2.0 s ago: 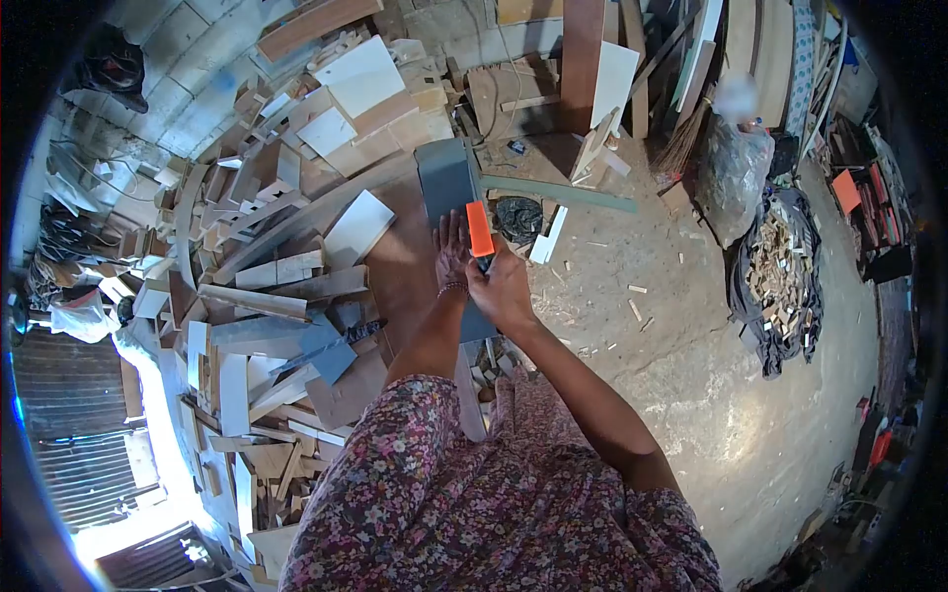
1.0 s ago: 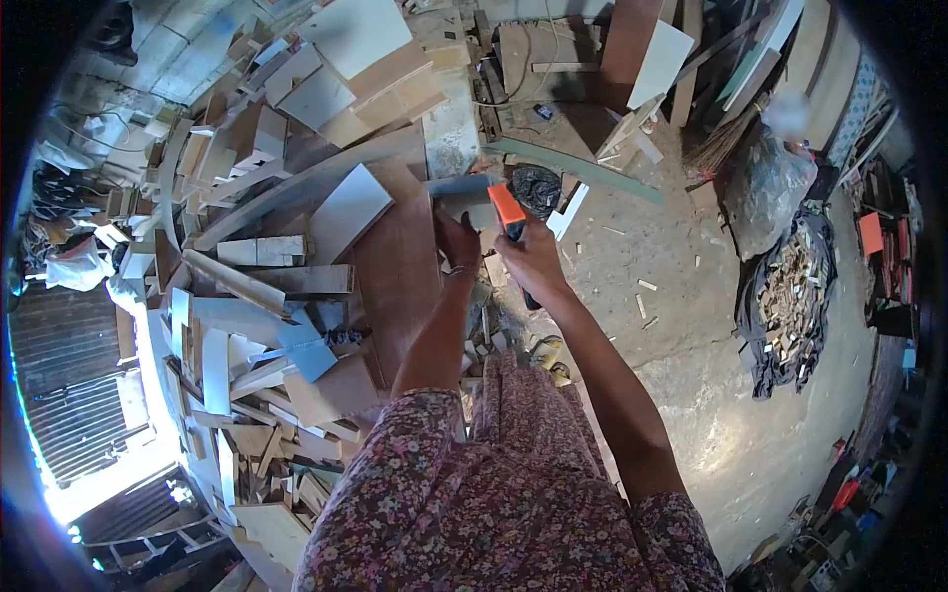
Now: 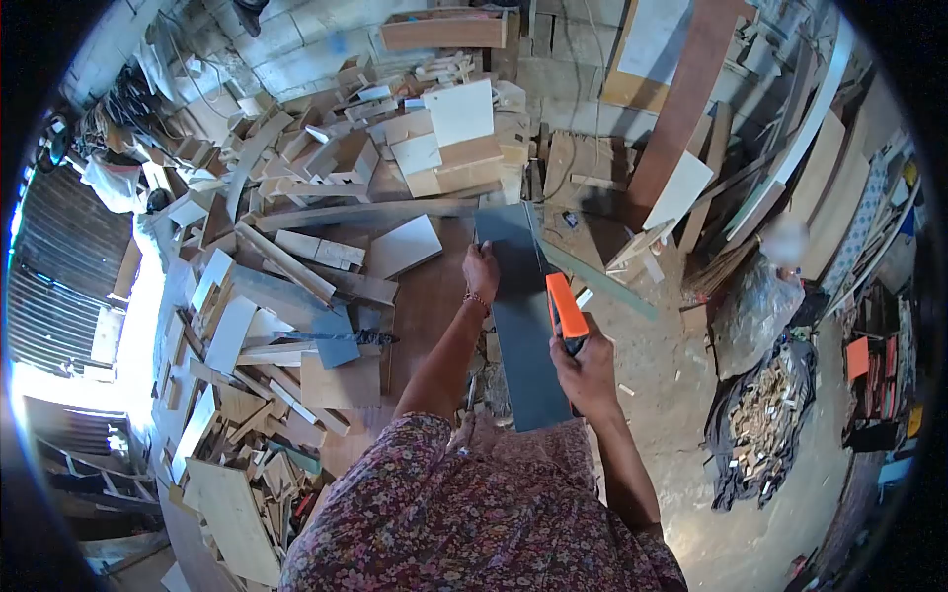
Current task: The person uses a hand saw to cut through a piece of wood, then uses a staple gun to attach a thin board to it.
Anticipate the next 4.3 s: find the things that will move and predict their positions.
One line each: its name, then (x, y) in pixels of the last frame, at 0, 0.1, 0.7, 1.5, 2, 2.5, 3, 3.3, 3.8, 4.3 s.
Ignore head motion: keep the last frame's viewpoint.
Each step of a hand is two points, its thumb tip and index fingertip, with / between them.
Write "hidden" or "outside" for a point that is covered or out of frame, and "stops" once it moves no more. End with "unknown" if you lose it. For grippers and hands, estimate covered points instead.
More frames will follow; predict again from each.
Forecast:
hand saw with orange and black handle: (560, 295) (571, 287) (564, 252) (557, 251) (525, 282) (504, 297) (490, 312) (511, 309) (550, 323) (561, 267)
dark gray rectangular board: (523, 314) (526, 306) (513, 283) (525, 279) (499, 291) (482, 298) (471, 311) (487, 311) (510, 313) (488, 305)
left hand: (487, 239)/(482, 246) (492, 231)/(487, 239) (492, 210)/(483, 216) (498, 201)/(495, 210) (459, 216)/(459, 227) (441, 224)/(441, 235) (432, 241)/(433, 253) (448, 234)/(445, 245) (500, 231)/(495, 239) (487, 248)/(488, 254)
right hand: (554, 341)/(565, 325) (565, 333)/(576, 318) (560, 294)/(567, 282) (556, 302)/(565, 286) (530, 337)/(538, 323) (510, 364)/(519, 333) (498, 372)/(503, 347) (509, 366)/(517, 346) (530, 369)/(540, 366) (542, 302)/(551, 298)

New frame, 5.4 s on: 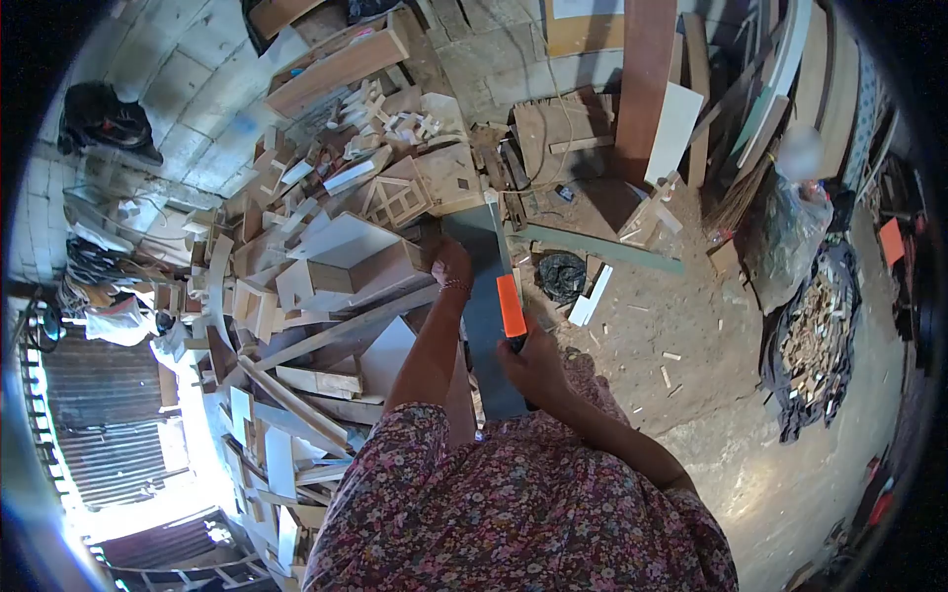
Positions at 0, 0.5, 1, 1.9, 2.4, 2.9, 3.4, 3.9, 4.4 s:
hand saw with orange and black handle: (508, 297) (508, 289) (498, 308) (523, 333) (521, 341) (516, 320) (516, 337) (499, 284) (513, 322)
left hand: (458, 246)/(448, 243) (463, 237)/(450, 228) (476, 256)/(472, 244) (529, 294)/(524, 315) (521, 295)/(520, 318) (481, 248)/(478, 231) (490, 246)/(489, 222) stops
right hand: (500, 344)/(511, 323) (500, 335)/(510, 320) (489, 344)/(501, 327) (506, 345)/(521, 331) (502, 360)/(518, 339) (512, 359)/(525, 344) (513, 384)/(525, 374) (496, 313)/(505, 304) (514, 357)/(524, 348)

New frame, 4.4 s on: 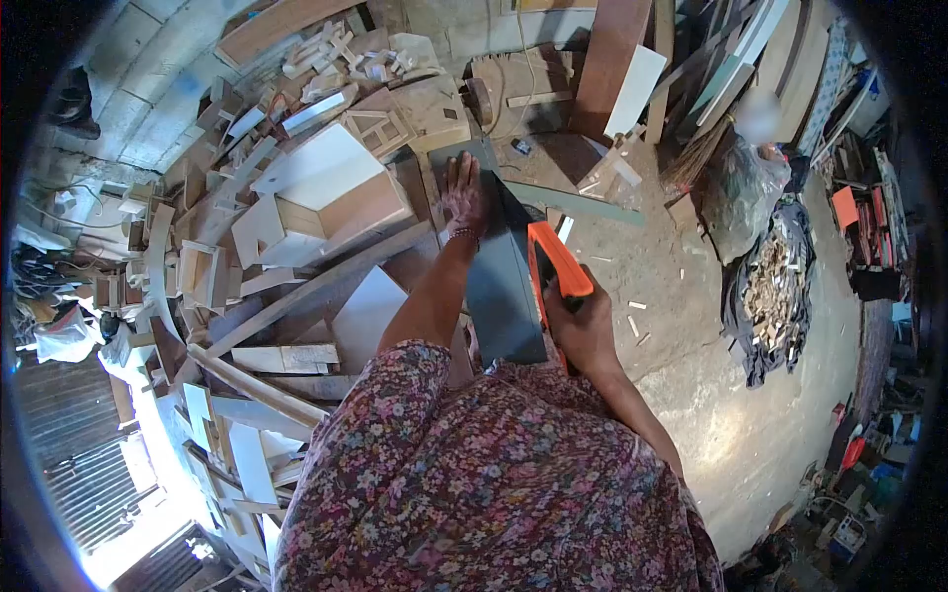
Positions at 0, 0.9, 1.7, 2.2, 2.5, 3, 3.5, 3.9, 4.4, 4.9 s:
hand saw with orange and black handle: (545, 244) (543, 259) (529, 240) (523, 235) (532, 234) (521, 226) (547, 265) (516, 215) (532, 218) (524, 212)
left hand: (475, 181)/(474, 155) (476, 187)/(472, 160) (473, 204)/(468, 173) (479, 205)/(467, 176) (474, 207)/(465, 178) (477, 214)/(467, 188) (479, 215)/(467, 187) (485, 218)/(465, 189) (492, 216)/(475, 187) (487, 194)/(480, 165)
right hand: (550, 284)/(560, 274) (544, 311)/(551, 297) (533, 283)/(539, 270) (523, 276)/(529, 267) (534, 277)/(539, 267) (519, 265)/(525, 259) (550, 319)/(558, 312) (515, 250)/(521, 237) (531, 261)/(536, 248) (524, 254)/(530, 233)

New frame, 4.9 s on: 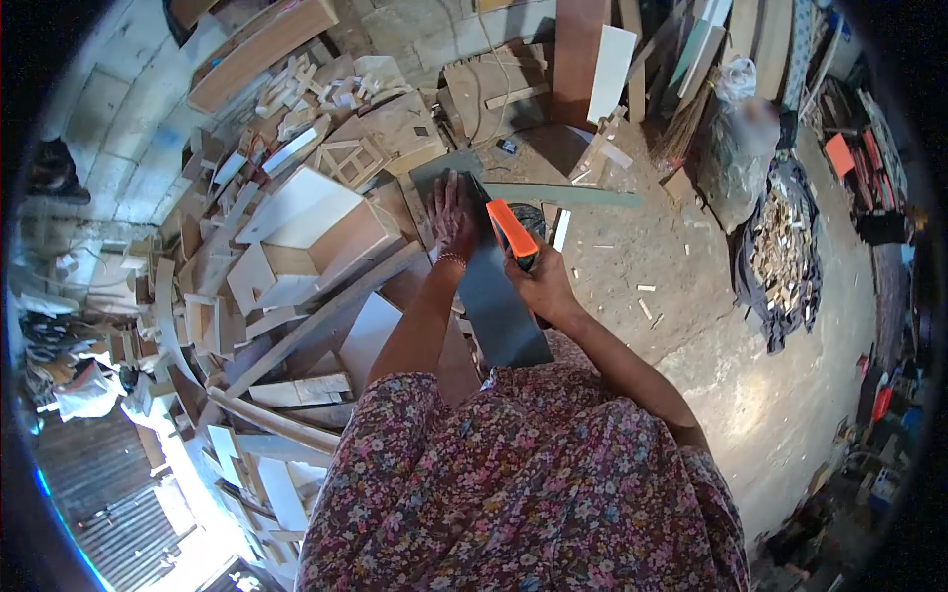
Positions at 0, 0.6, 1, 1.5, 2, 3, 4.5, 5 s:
hand saw with orange and black handle: (504, 221) (525, 254) (526, 268) (514, 240) (516, 254) (514, 231) (506, 230) (520, 243)
right hand: (510, 263)/(513, 241) (531, 300)/(532, 292) (532, 323)/(538, 313) (524, 289)/(530, 275) (519, 310)/(522, 298) (526, 270)/(529, 268) (507, 275)/(511, 262) (525, 291)/(527, 280)

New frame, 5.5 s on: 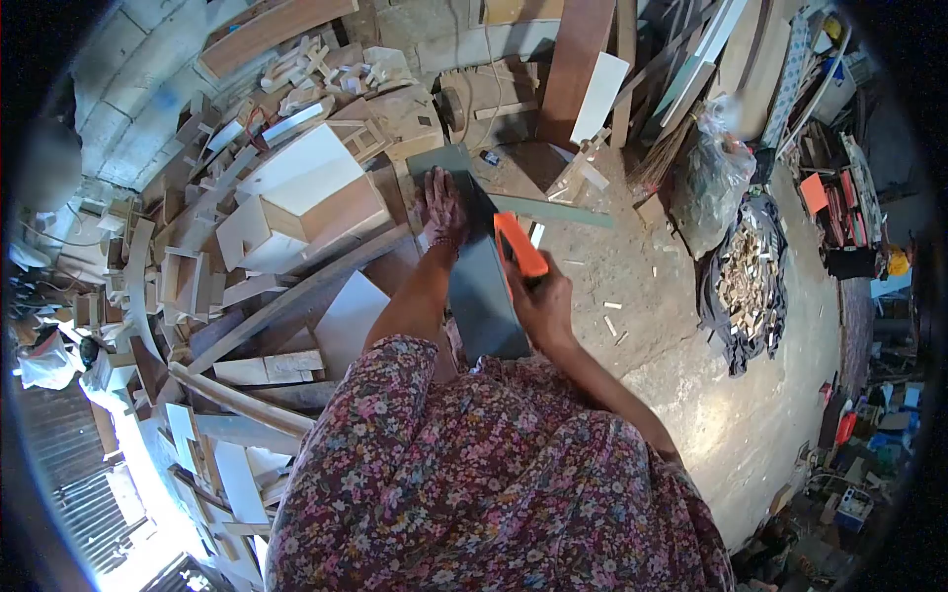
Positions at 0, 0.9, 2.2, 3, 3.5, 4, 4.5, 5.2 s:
hand saw with orange and black handle: (510, 234) (510, 225) (509, 224) (529, 233) (521, 248) (501, 220) (527, 264) (508, 240)
right hand: (511, 269)/(526, 259) (508, 262)/(514, 255) (504, 264)/(508, 255) (531, 279)/(532, 269) (519, 291)/(518, 280) (500, 258)/(501, 250) (531, 314)/(534, 307) (512, 285)/(512, 276)

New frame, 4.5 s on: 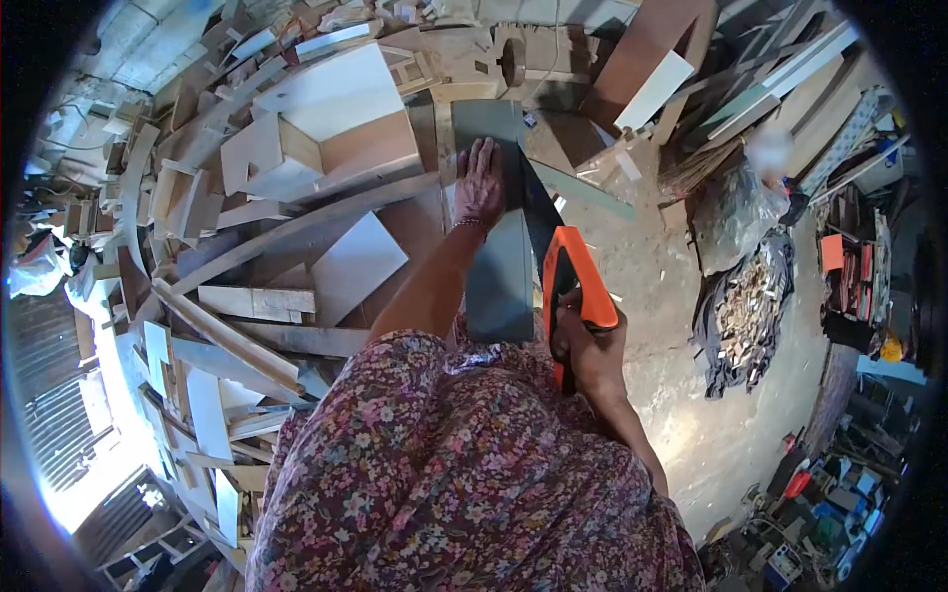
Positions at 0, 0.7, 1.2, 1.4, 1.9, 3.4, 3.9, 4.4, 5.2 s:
hand saw with orange and black handle: (569, 256) (551, 221) (553, 224) (548, 203) (548, 206) (554, 210) (554, 209) (559, 224) (561, 212)
right hand: (560, 311)/(565, 304) (543, 271)/(546, 261) (544, 272)/(547, 262) (536, 245)/(540, 234) (536, 236)/(538, 230) (540, 244)/(559, 230) (539, 240)/(554, 227) (547, 255)/(559, 242) (548, 242)/(564, 231)

